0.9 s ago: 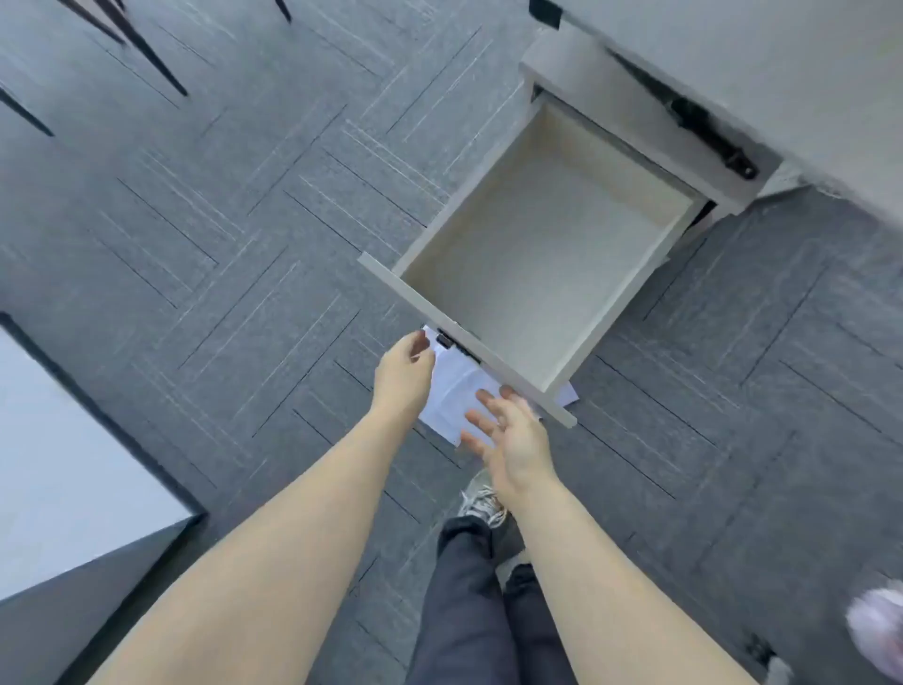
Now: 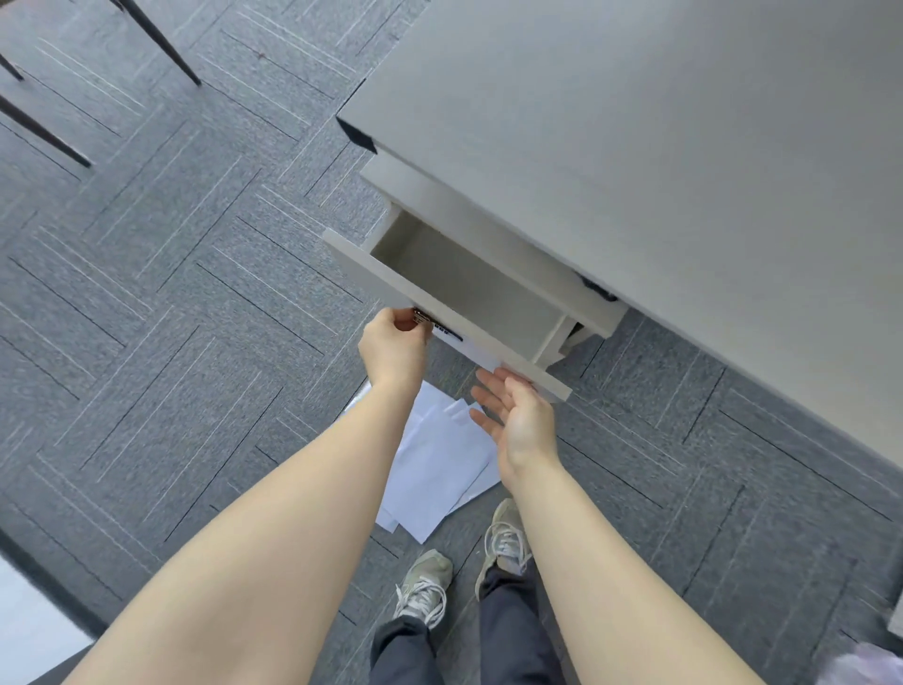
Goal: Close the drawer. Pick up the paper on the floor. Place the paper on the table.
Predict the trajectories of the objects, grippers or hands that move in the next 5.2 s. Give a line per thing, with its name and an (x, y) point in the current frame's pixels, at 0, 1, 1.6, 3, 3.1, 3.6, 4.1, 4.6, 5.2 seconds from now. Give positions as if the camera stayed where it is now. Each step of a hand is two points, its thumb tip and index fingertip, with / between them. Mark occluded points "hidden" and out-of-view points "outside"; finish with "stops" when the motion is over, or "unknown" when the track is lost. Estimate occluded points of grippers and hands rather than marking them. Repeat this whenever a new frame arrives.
light grey cabinet drawer: (454, 299) (484, 282) (488, 287) (488, 287) (488, 287) (488, 287) (488, 287) hidden hidden
stack of white paper sheets: (433, 462) (433, 462) (433, 462) (419, 467) (413, 456) (405, 333) outside (767, 98) (784, 71)
left hand: (426, 326)/(423, 317) (452, 276)/(454, 279) (329, 408)/(326, 429) (383, 460)/(390, 447) (379, 454)/(387, 445) (262, 400)/(255, 387) unknown
right hand: (510, 385)/(494, 369) (550, 327)/(537, 319) (438, 458)/(439, 451) (431, 465)/(442, 469) (426, 463)/(434, 463) (370, 426)/(373, 412) unknown

